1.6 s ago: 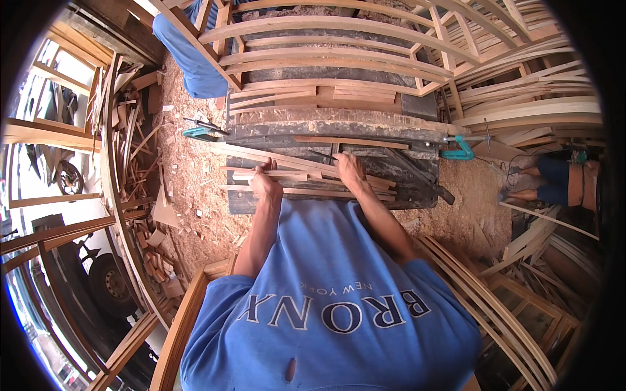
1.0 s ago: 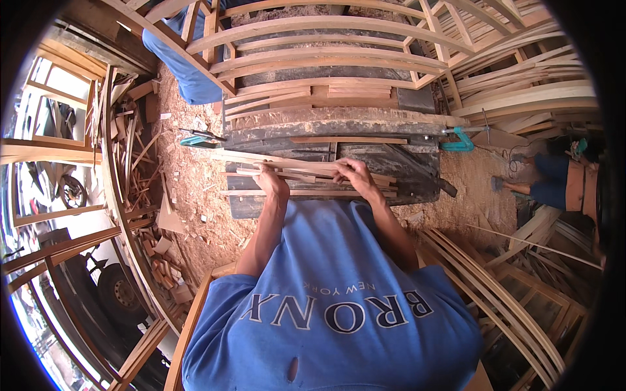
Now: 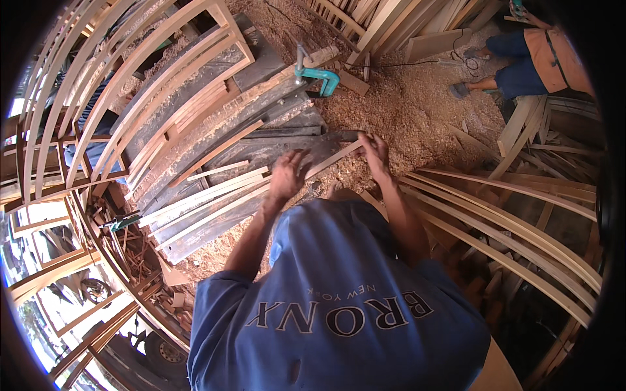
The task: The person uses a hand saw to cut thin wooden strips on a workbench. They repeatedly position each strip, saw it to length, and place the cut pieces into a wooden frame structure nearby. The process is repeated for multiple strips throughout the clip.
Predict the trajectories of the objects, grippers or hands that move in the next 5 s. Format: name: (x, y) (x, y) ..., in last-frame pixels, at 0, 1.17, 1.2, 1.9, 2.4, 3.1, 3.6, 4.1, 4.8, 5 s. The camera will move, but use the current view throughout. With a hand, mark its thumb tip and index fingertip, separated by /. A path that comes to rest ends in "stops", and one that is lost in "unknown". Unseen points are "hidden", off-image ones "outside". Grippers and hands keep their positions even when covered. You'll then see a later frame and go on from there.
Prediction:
dark hand saw: (308, 140) (397, 150) (398, 151) (363, 144) (355, 139) (348, 133) (356, 144) (350, 141) (344, 136) (351, 145)
short thin wooden strip: (331, 160) (314, 155) (314, 155) (310, 154) (310, 157) (309, 158) stops
left hand: (307, 164)/(305, 148) (329, 152)/(333, 139) (329, 153)/(333, 140) (336, 139)/(333, 134) (337, 139)/(334, 136) (340, 143)/(337, 138) (336, 141)/(336, 134) (334, 141)/(332, 136) stops
right hand: (360, 136)/(359, 140) (414, 192)/(416, 180) (414, 196)/(415, 184) (392, 193)/(389, 167) (386, 190)/(381, 165) (381, 183)/(375, 158) (391, 198)/(384, 174) (381, 186)/(374, 161) (384, 189)/(374, 160) (386, 193)/(376, 165)

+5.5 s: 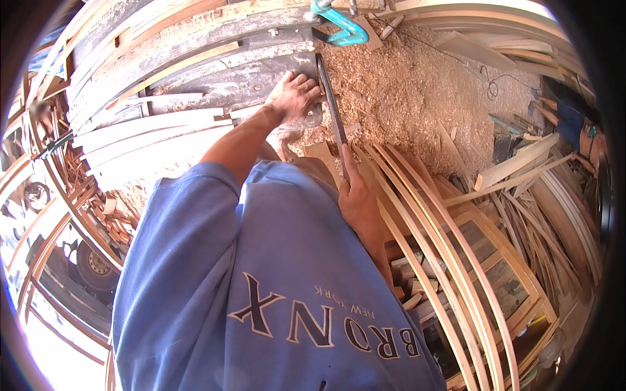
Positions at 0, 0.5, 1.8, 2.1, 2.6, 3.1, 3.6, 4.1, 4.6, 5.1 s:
dark hand saw: (333, 109) (333, 112) (338, 138) (332, 116) (337, 140) (339, 143) (369, 138) (281, 85) (290, 101) (263, 96)
short thin wooden strip: (274, 109) (276, 110) (277, 112) (274, 111) (273, 110) (273, 110) (276, 98) (159, 16) (186, 14) (174, 17)
left hand: (315, 103)/(315, 92) (311, 114)/(317, 101) (310, 114)/(320, 97) (317, 120)/(319, 100) (310, 114)/(318, 100) (312, 111)/(317, 97) (320, 107)/(330, 101) (202, 5)/outside (220, 2)/outside (206, 0)/outside
right hand: (346, 180)/(350, 146) (349, 186)/(354, 152) (347, 204)/(355, 171) (344, 196)/(353, 161) (344, 206)/(353, 170) (350, 220)/(359, 185) (373, 196)/(385, 180) (323, 138)/(332, 119) (322, 158)/(326, 138) (323, 129)/(317, 112)

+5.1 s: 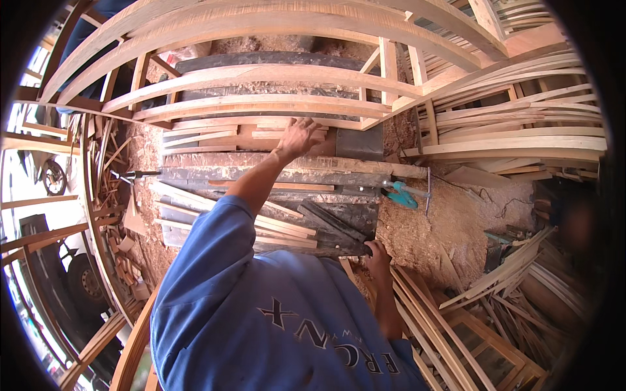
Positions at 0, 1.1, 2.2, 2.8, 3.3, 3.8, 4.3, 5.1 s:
short wooden template strip: (277, 207) (254, 206) (256, 208) (262, 221) (299, 191) (300, 186) (285, 200) (266, 231)
longer thin wooden strip: (274, 185) (274, 185) (274, 185) (274, 185) (274, 185) (272, 184) (260, 194) (252, 217)
left hand: (318, 137)/(317, 125) (246, 209)/(242, 204) (223, 205)/(223, 199) (230, 212)/(231, 208) (267, 189)/(265, 184) (272, 183)/(268, 184) (260, 200)/(254, 199) (245, 219)/(244, 210)
right hand: (368, 256)/(367, 243) (280, 209)/(280, 202) (290, 210)/(292, 204) (297, 232)/(300, 224) (332, 201)/(334, 190) (335, 194)/(335, 184) (325, 208)/(322, 199) (290, 238)/(290, 226)

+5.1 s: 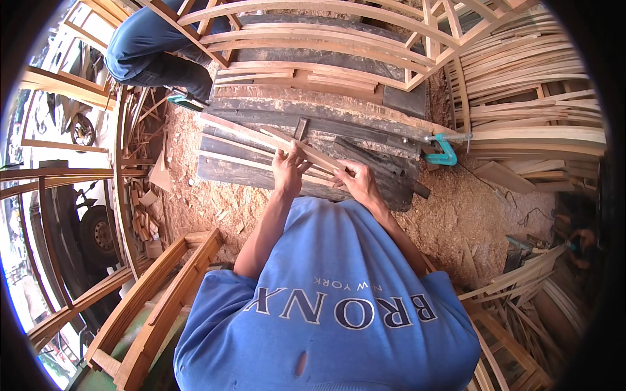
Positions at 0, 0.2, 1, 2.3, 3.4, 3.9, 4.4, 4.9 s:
short wooden template strip: (315, 155) (322, 158) (335, 173) (256, 202) (198, 195) (191, 183) (215, 170) (206, 167)
longer thin wooden strip: (299, 147) (290, 142) (302, 149) (222, 202) (161, 172) (162, 135) (186, 108) (173, 119)
dark pencil: hidden hidden hidden hidden (276, 128) (242, 79) (227, 86) (261, 120)
left hand: (294, 144)/(293, 139) (303, 151)/(299, 138) (311, 153)/(311, 151) (230, 200)/(227, 193) (218, 193)/(219, 185) (220, 186)/(229, 176) (244, 179)/(251, 169) (232, 174)/(238, 168)
right hand: (336, 171)/(335, 162) (342, 176)/(338, 170) (353, 189)/(349, 177) (308, 190)/(294, 190) (287, 138)/(286, 127) (224, 105)/(226, 103) (202, 113)/(207, 108) (271, 126)/(276, 120)

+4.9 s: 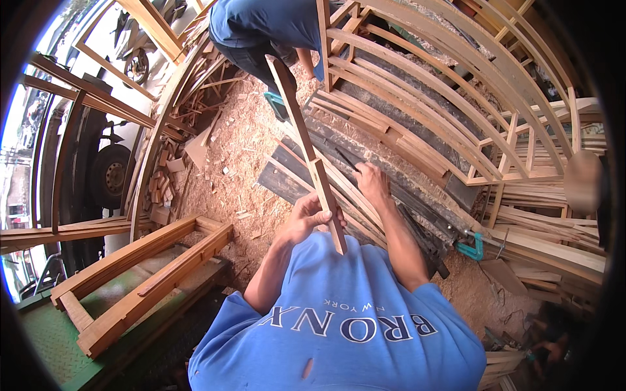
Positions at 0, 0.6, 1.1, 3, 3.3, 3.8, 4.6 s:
dark hand saw: (419, 235) (419, 235) (419, 235) (442, 316) (445, 301) (443, 291) (443, 290)
short wooden template strip: (328, 206) (344, 210) (393, 195) (402, 195) stops
longer thin wooden strip: (301, 135) (344, 167) (340, 149) (422, 271) stops
left hand: (333, 215)/(334, 208) (330, 209)/(333, 198) (315, 188)/(320, 182) (416, 271)/(422, 267) (421, 274)/(426, 269) (426, 276)/(427, 270) (431, 274)/(431, 269)
right hand: (356, 171)/(361, 168) (348, 201)/(350, 195) (407, 199)/(404, 198) (414, 344)/(419, 338) (421, 333)/(434, 321) (424, 332)/(436, 317) (425, 333)/(437, 316)

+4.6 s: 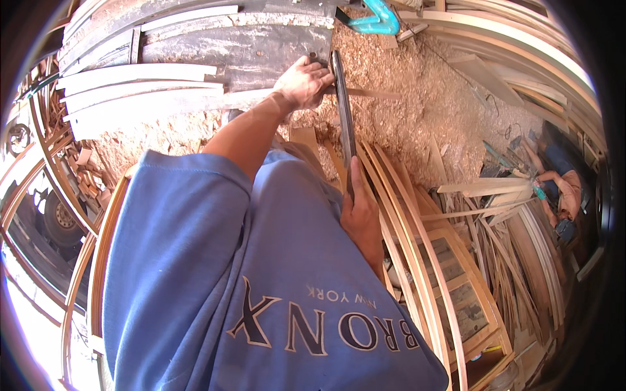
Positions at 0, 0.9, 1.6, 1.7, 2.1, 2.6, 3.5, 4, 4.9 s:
dark hand saw: (344, 112) (347, 130) (346, 128) (345, 121) (343, 118) (341, 97) (340, 126) (341, 115) (371, 144)
longer thin wooden strip: (308, 92) (305, 92) (305, 92) (306, 92) (305, 92) (304, 90) (303, 98) (304, 94) (278, 95)
left hand: (331, 87)/(327, 80) (322, 86)/(326, 77) (315, 101)/(321, 82) (316, 102)/(322, 83) (313, 101)/(324, 85) (318, 97)/(323, 85) (307, 107)/(315, 98) (306, 104)/(315, 96) (307, 116)/(312, 100)
right hand: (347, 197)/(358, 161) (351, 204)/(361, 168) (351, 207)/(360, 172) (352, 200)/(359, 166) (351, 198)/(356, 162) (351, 180)/(355, 141) (324, 210)/(341, 174) (322, 204)/(343, 170) (337, 208)/(363, 181)

